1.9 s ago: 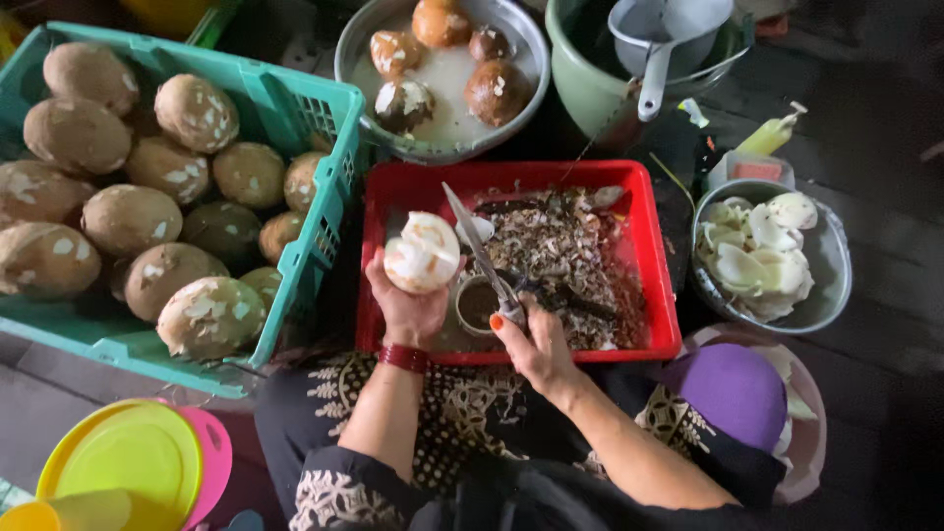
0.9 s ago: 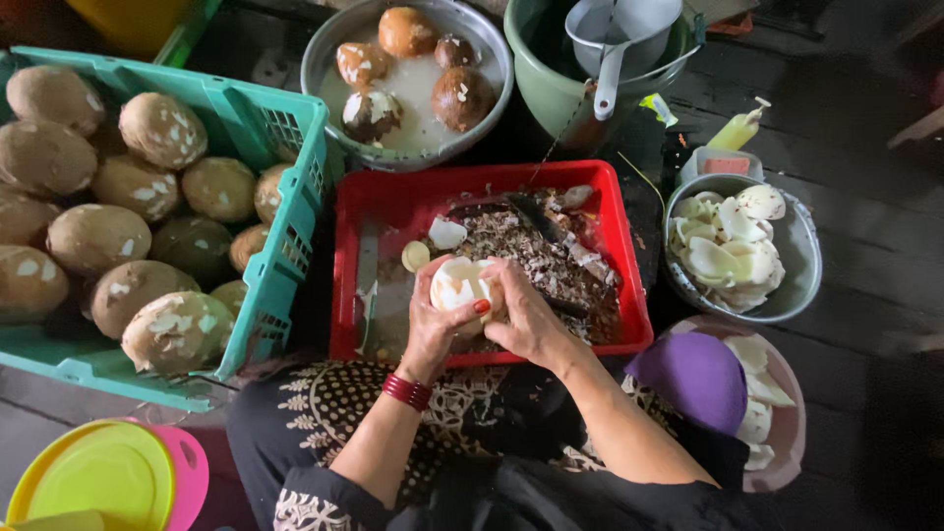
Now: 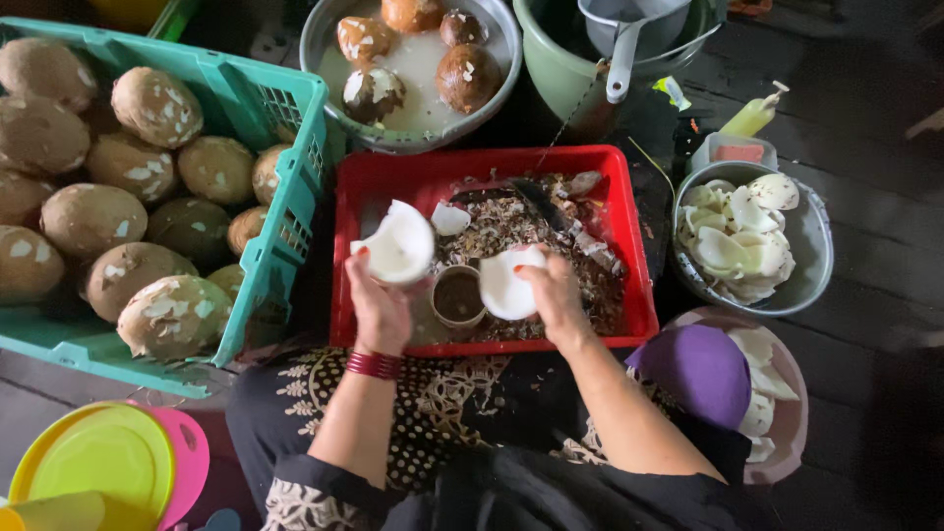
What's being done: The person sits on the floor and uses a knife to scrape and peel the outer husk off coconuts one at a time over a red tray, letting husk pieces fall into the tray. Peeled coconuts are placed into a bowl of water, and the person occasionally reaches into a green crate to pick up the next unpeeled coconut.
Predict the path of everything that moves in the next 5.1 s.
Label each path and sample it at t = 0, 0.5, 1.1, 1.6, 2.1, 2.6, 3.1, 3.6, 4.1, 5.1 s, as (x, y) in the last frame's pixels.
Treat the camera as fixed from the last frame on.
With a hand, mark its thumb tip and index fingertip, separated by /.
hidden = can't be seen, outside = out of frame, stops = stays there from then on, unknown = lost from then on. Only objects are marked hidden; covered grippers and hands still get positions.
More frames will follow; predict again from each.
white coconut flesh half: (395, 246) (407, 259) (434, 205) (425, 204) (497, 243) (469, 275) (441, 289) (386, 145) hidden hidden
white coconut flesh half: (510, 282) (454, 299) (454, 299) (454, 299) (454, 299) (454, 299) (439, 294) (446, 106) hidden hidden
dark metal peeler: (564, 293) (564, 293) (532, 282) (496, 270) (502, 278) (507, 285) (512, 291) stops
left hand: (365, 254)/(386, 238) (386, 255)/(400, 251) (412, 216)/(391, 207) (405, 212)/(380, 196) (467, 253)/(464, 231) (440, 299)/(437, 278) (432, 308)/(430, 281) (374, 152)/(365, 113) (419, 147)/(401, 112) (411, 129)/(395, 82)
right hand: (516, 269)/(507, 257) (586, 256)/(590, 229) (504, 285)/(517, 276) (491, 271)/(501, 270) (507, 249)/(502, 229) (492, 275)/(487, 272) (467, 319)/(440, 300) (458, 144)/(466, 124) (432, 133)/(424, 126) (431, 123)/(428, 119)

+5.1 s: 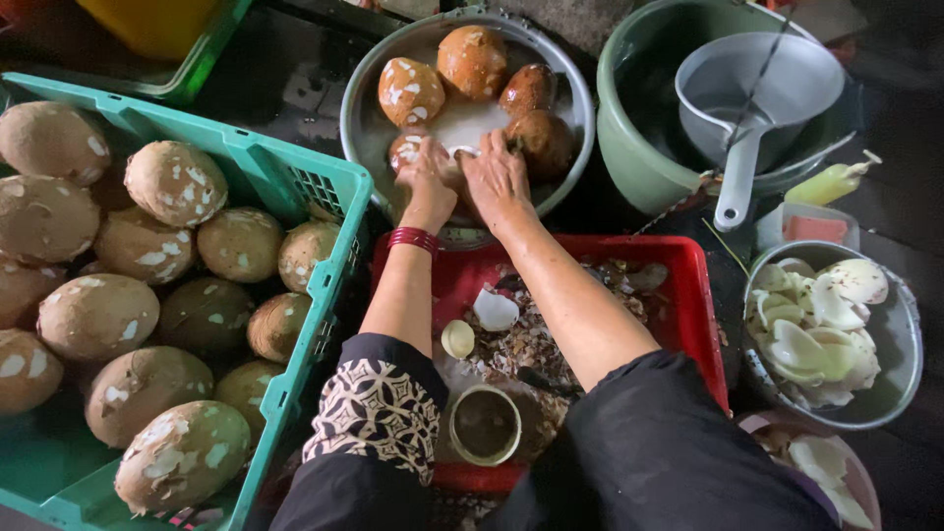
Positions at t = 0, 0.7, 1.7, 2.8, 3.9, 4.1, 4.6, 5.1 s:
white coconut flesh half: hidden (453, 174) (836, 449) hidden hidden hidden hidden hidden
white coconut flesh half: hidden (531, 148) (888, 480) hidden hidden hidden hidden hidden
small coconut flesh piece: (494, 310) (494, 310) (494, 310) (487, 290) (509, 335) (519, 349) (515, 347) (531, 373)
dark metal peeler: (543, 379) (543, 379) (543, 379) (543, 379) (543, 379) (575, 362) (593, 344) (566, 341)
left hand: (450, 175)/(436, 125) (438, 185)/(426, 162) (481, 335)/(468, 293) (423, 306)/(406, 284) (486, 299)/(476, 278) (498, 322)/(496, 294) (492, 323)/(496, 311) (522, 341)/(525, 321)
right hand: (470, 165)/(467, 160) (536, 145)/(556, 123) (843, 451)/(837, 422) (484, 287)/(492, 261) (641, 323)/(627, 305) (609, 374)/(587, 345) (579, 342)/(572, 306) (545, 336)/(544, 308)

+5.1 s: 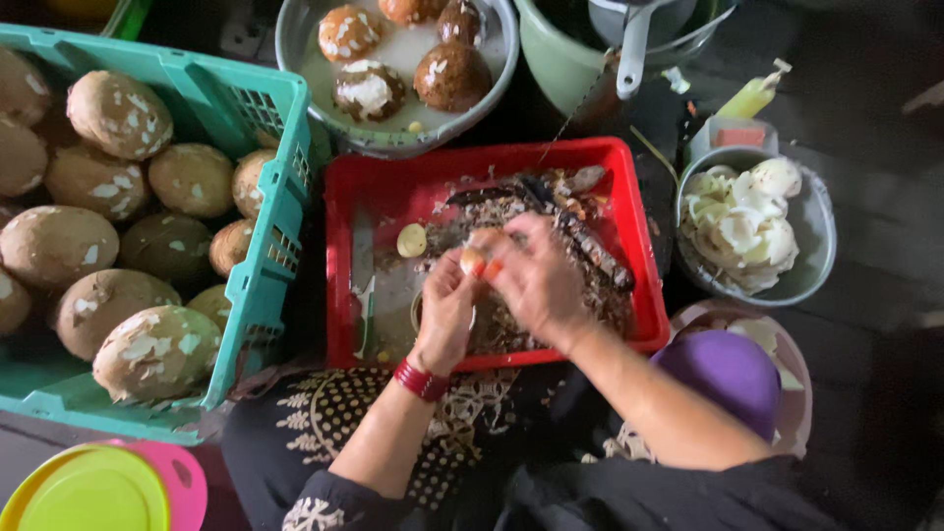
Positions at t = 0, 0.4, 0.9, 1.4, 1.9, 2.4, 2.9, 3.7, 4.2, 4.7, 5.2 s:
small coconut flesh piece: (475, 258) (479, 258) (483, 256) (480, 255) (482, 256) (489, 266) (463, 234) (474, 253) (438, 241) (437, 171) (437, 110)
dark metal peeler: (509, 240) (504, 233) (463, 244) (477, 215) (494, 222) (495, 205) (510, 201) (494, 214) hidden hidden hidden
left hand: (478, 268)/(480, 251) (481, 267)/(484, 254) (481, 269)/(484, 256) (481, 269)/(485, 258) (488, 276)/(488, 268) (479, 272)/(484, 265) (470, 255)/(469, 236) (475, 271)/(482, 259) (453, 249)/(447, 230) (411, 234)/(392, 214) (415, 244)/(406, 225)
right hand: (497, 256)/(494, 231) (498, 252)/(493, 233) (486, 255)/(477, 224) (488, 248)/(478, 222) (485, 249)/(483, 229) (504, 238)/(496, 223) (499, 243)/(495, 233) (479, 241)/(478, 227) (489, 253)/(459, 227) (441, 132)/(440, 137) (441, 122)/(443, 99)

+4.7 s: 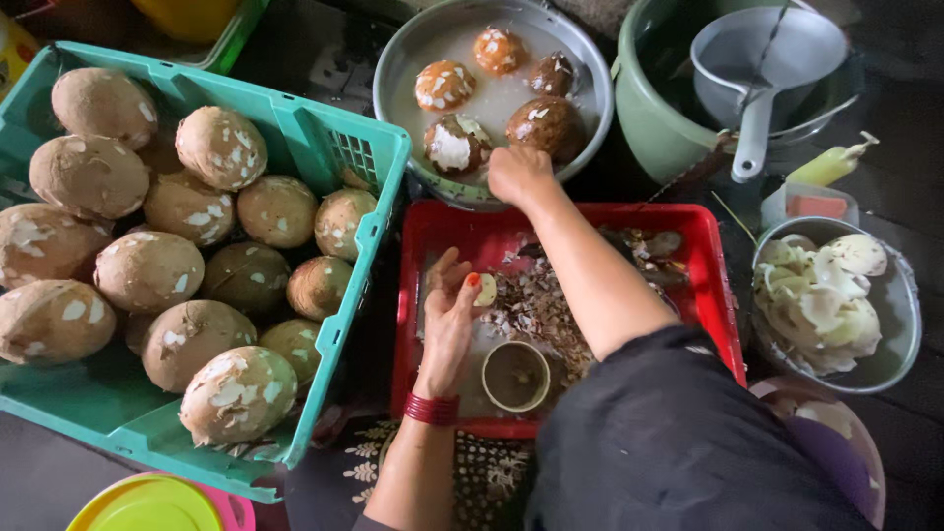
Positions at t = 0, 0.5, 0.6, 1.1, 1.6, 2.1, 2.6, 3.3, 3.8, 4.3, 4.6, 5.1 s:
small coconut flesh piece: (514, 224) (517, 159) (575, 175) (837, 305) hidden hidden hidden hidden hidden hidden hidden hidden
orange-brown coconut with white spots: (444, 86) (444, 86) (444, 86) (444, 86) (444, 86) (450, 100) (489, 71) (497, 228) (524, 354) (508, 345) (525, 334) (529, 337)
left hand: (472, 276)/(453, 251) (471, 283)/(464, 262) (458, 288)/(453, 272) (458, 293)/(448, 270) (460, 275)/(448, 255) (477, 297)/(464, 277) (480, 289)/(467, 272) (459, 279)/(450, 238) (540, 365)/(509, 298) (519, 382)/(478, 289) (539, 377)/(486, 282) (537, 363)/(501, 289)
right hand: (504, 171)/(502, 175) (513, 166)/(517, 144) (569, 182)/(573, 163) (814, 315)/(814, 304) (555, 232)/(549, 229) (439, 127)/(425, 94) (537, 43)/(485, 60) (546, 185)/(506, 185) (626, 308)/(619, 293) (615, 262)/(610, 236) (622, 270)/(623, 267) (623, 317)/(620, 301)

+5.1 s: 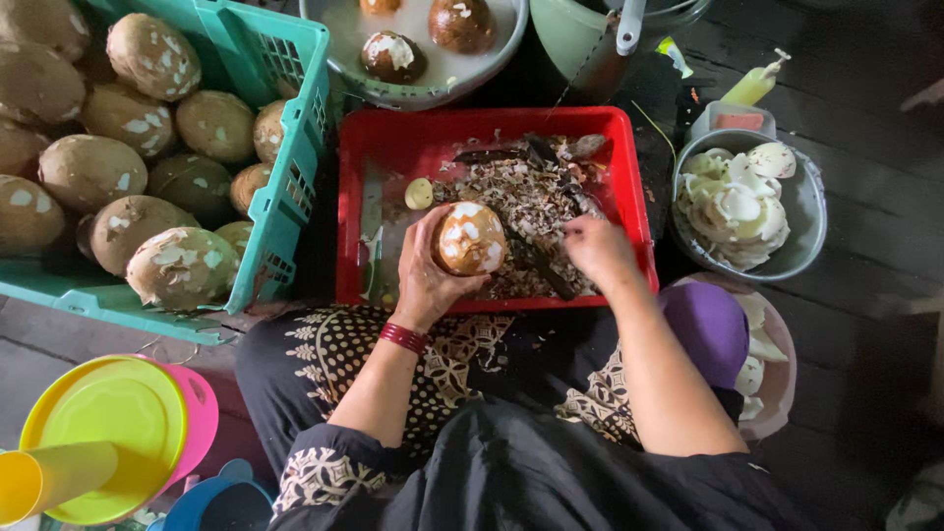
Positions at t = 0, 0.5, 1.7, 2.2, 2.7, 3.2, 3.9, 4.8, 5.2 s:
large dark-bladed knife: (575, 195) (576, 182) (472, 189) (510, 190) (442, 250) (459, 236) (466, 242) (490, 229) (463, 248)
left hand: (486, 277)/(447, 206) (466, 278)/(400, 198) (403, 181)/(401, 166) (477, 263)/(417, 177) (475, 268)/(440, 198) (478, 280)/(446, 205) stops
right hand: (572, 243)/(570, 229) (588, 222)/(596, 196) (600, 193)/(605, 167) (508, 232)/(508, 179) (474, 283)/(498, 193) (474, 266)/(492, 196) (476, 268)/(496, 200) (490, 246)/(503, 202) (468, 263)/(486, 194)

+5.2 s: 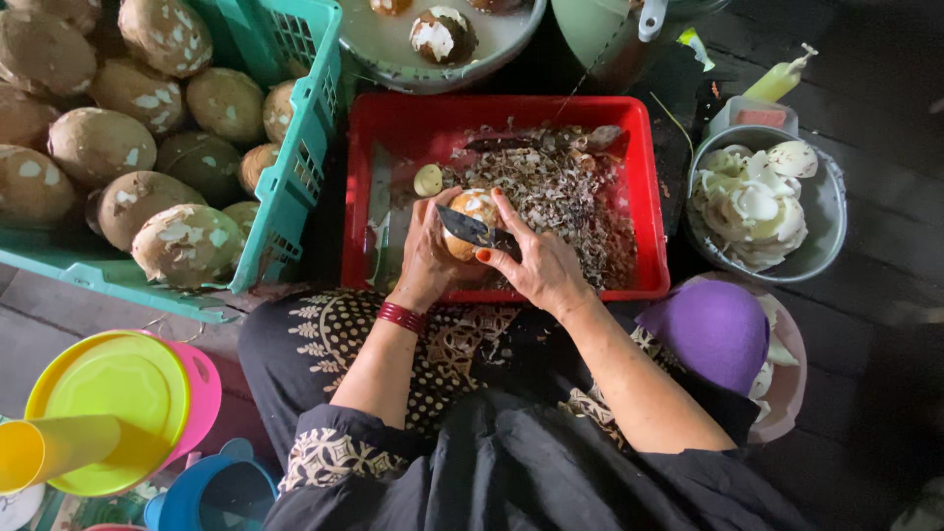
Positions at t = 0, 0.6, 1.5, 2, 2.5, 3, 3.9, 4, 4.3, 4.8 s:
large dark-bladed knife: (484, 235) (480, 233) (472, 242) (472, 245) (492, 214) (476, 258) (479, 245) (480, 245) (478, 242) (478, 250)
left hand: (485, 268)/(457, 191) (489, 260)/(452, 188) (480, 254)/(435, 191) (483, 252)/(444, 192) (492, 263)/(448, 194) stops
right hand: (478, 254)/(499, 184) (483, 240)/(508, 179) (474, 258)/(502, 198) (472, 258)/(505, 194) (492, 221)/(505, 209) (474, 273)/(512, 206) (481, 260)/(515, 204) (481, 255)/(516, 203) (483, 250)/(521, 203) (484, 267)/(520, 211)

